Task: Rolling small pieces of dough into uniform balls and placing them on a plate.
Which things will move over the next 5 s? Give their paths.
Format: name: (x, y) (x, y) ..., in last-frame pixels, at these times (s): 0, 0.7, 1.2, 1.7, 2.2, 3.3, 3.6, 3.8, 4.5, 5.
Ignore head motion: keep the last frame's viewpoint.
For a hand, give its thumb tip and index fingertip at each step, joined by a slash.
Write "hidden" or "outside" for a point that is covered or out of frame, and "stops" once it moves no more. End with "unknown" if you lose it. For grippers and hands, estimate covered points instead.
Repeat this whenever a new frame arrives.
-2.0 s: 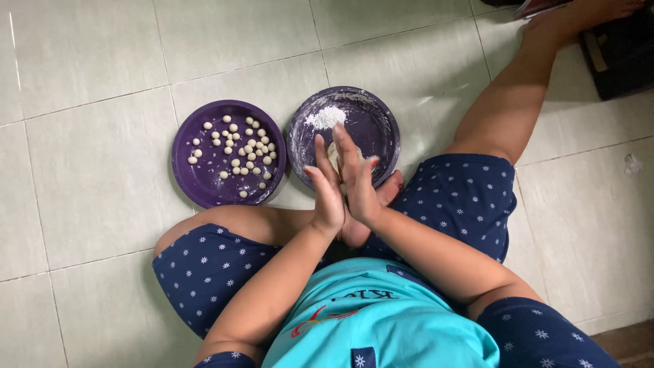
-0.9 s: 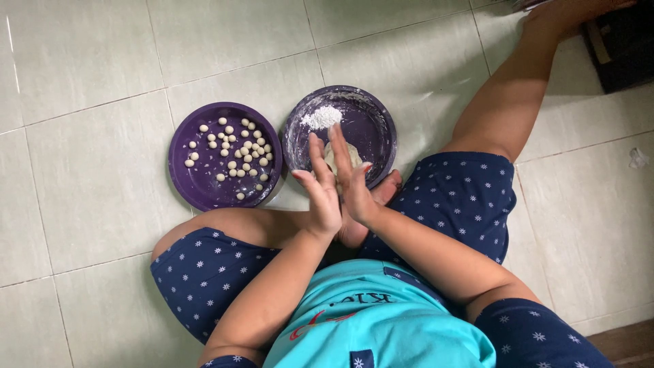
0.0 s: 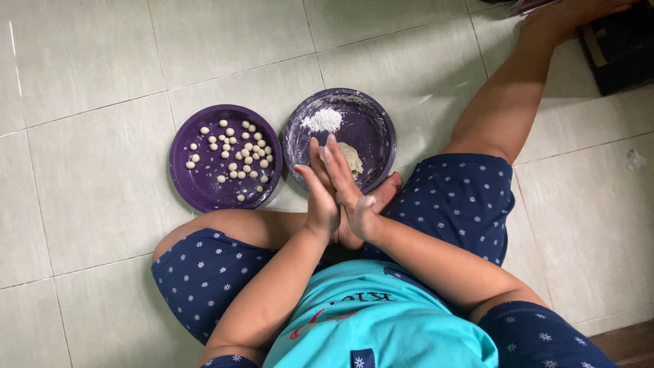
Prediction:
left hand: (297, 167)/(313, 138) (295, 167)/(311, 141) (304, 169)/(328, 143) (308, 168)/(323, 142) (329, 194)/(331, 148) (312, 184)/(323, 144) (300, 179)/(313, 142) (296, 177)/(310, 138) (298, 178)/(318, 142) (293, 176)/(315, 147)
right hand: (369, 194)/(323, 149) (366, 179)/(332, 137) (366, 183)/(328, 141) (369, 181)/(333, 126) (384, 160)/(339, 123) (374, 183)/(329, 137) (373, 184)/(327, 139) (364, 191)/(322, 146) (371, 176)/(330, 134) (363, 201)/(318, 153)

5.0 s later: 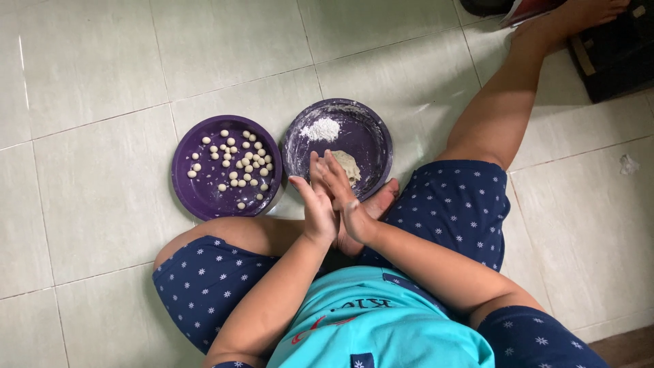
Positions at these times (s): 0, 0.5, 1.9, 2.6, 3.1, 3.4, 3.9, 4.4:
left hand: (292, 181)/(314, 153) (323, 173)/(351, 175) (238, 160)/(241, 161) (252, 165)/(255, 164) (341, 196)/(333, 159) (335, 193)/(337, 162) (339, 184)/(340, 165) (349, 193)/(341, 162)
right hand: (361, 204)/(317, 158) (346, 203)/(311, 166) (329, 186)/(341, 161) (337, 205)/(345, 163) (347, 175)/(342, 167) (351, 187)/(344, 166) (349, 176)/(347, 171) (351, 176)/(350, 172)

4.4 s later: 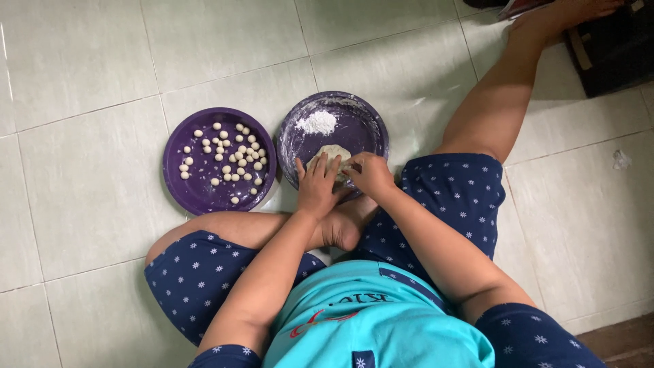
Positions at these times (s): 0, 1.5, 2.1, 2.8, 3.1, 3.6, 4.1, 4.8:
small dough ball: hidden (358, 172) (325, 198) hidden hidden hidden hidden (338, 205)
left hand: (347, 188)/(339, 156) (342, 181)/(340, 159) (292, 158)/(342, 150) (287, 162)/(319, 147) (308, 169)/(324, 151) (300, 177)/(317, 153) (297, 178)/(310, 145) (303, 186)/(309, 155)
right hand: (349, 171)/(349, 166) (355, 179)/(356, 174) (320, 202)/(321, 193) (327, 214)/(292, 166) (361, 172)/(336, 123) (363, 182)/(340, 135) (358, 190)/(331, 147) (388, 195)/(336, 136)

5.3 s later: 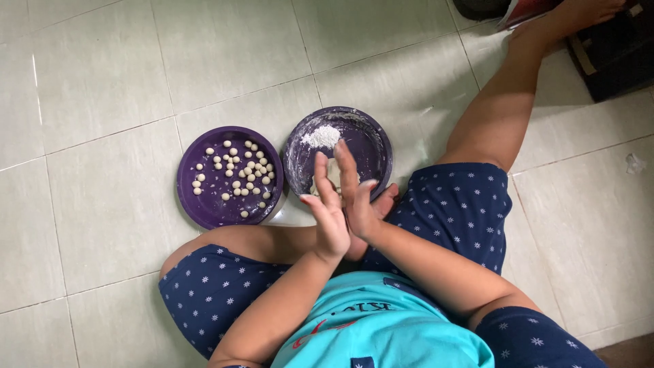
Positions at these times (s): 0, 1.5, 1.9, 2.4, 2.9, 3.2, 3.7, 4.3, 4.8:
left hand: (300, 197)/(318, 153) (301, 191)/(318, 151) (293, 189)/(312, 150) (305, 189)/(320, 154) (305, 186)/(320, 153) (305, 186)/(316, 157) (311, 185)/(322, 158) (307, 186)/(329, 170) (310, 170)/(326, 172)

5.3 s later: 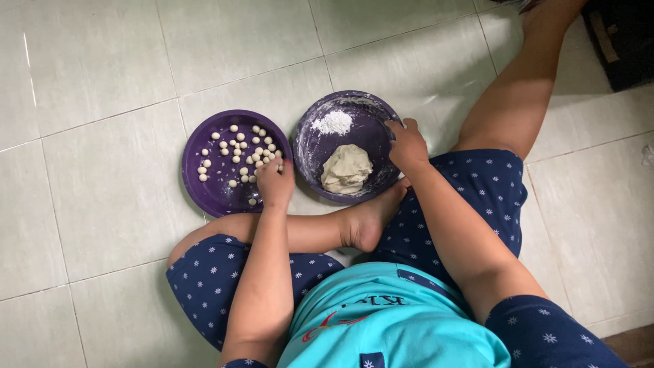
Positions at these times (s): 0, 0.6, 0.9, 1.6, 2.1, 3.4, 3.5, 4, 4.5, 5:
purple plate of dough balls: (237, 165) (255, 158) (254, 158) (250, 167) stops
flour-dusted purple plate: (349, 146) (365, 137) (361, 141) stops
large lump of dough: (346, 170) (361, 161) stops
small dough ball: (244, 179) (260, 173) (259, 172) (256, 181) stops
small dough ball: hidden hidden hidden (376, 159) (385, 140) (349, 164) (349, 162) (343, 157) (339, 160) (317, 187)
left hand: (287, 165)/(282, 162) (297, 185)/(299, 171) (308, 182)/(299, 168) (318, 188)/(328, 171) (325, 189)/(326, 173) (352, 164)/(346, 162) (354, 164)/(347, 159) (344, 162)/(342, 154) (342, 167)/(337, 139) (269, 157)/(318, 132)
right hand: (392, 142)/(387, 122) (411, 132)/(410, 118) (373, 165)/(371, 150) (376, 165)/(376, 158) (380, 146)/(383, 138) (350, 175)/(349, 159) (353, 172)/(353, 156) (385, 155)/(386, 145) (369, 159)/(366, 144) (342, 177)/(313, 165)

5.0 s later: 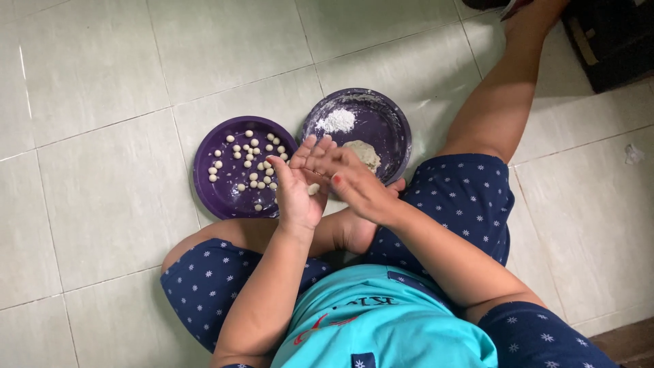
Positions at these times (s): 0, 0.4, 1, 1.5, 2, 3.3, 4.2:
small dough ball: (313, 189) hidden hidden hidden hidden (341, 212) (346, 200)
left hand: (266, 160)/(314, 135) (265, 173)/(303, 144) (300, 178)/(313, 141) (293, 187)/(309, 144) (301, 184)/(309, 152) (295, 190)/(309, 147) (305, 198)/(317, 151)
right hand: (337, 178)/(309, 167) (350, 216)/(294, 166) (382, 191)/(338, 147) (369, 162)/(331, 126) (370, 207)/(321, 145) (372, 172)/(335, 132) (373, 160)/(341, 130)

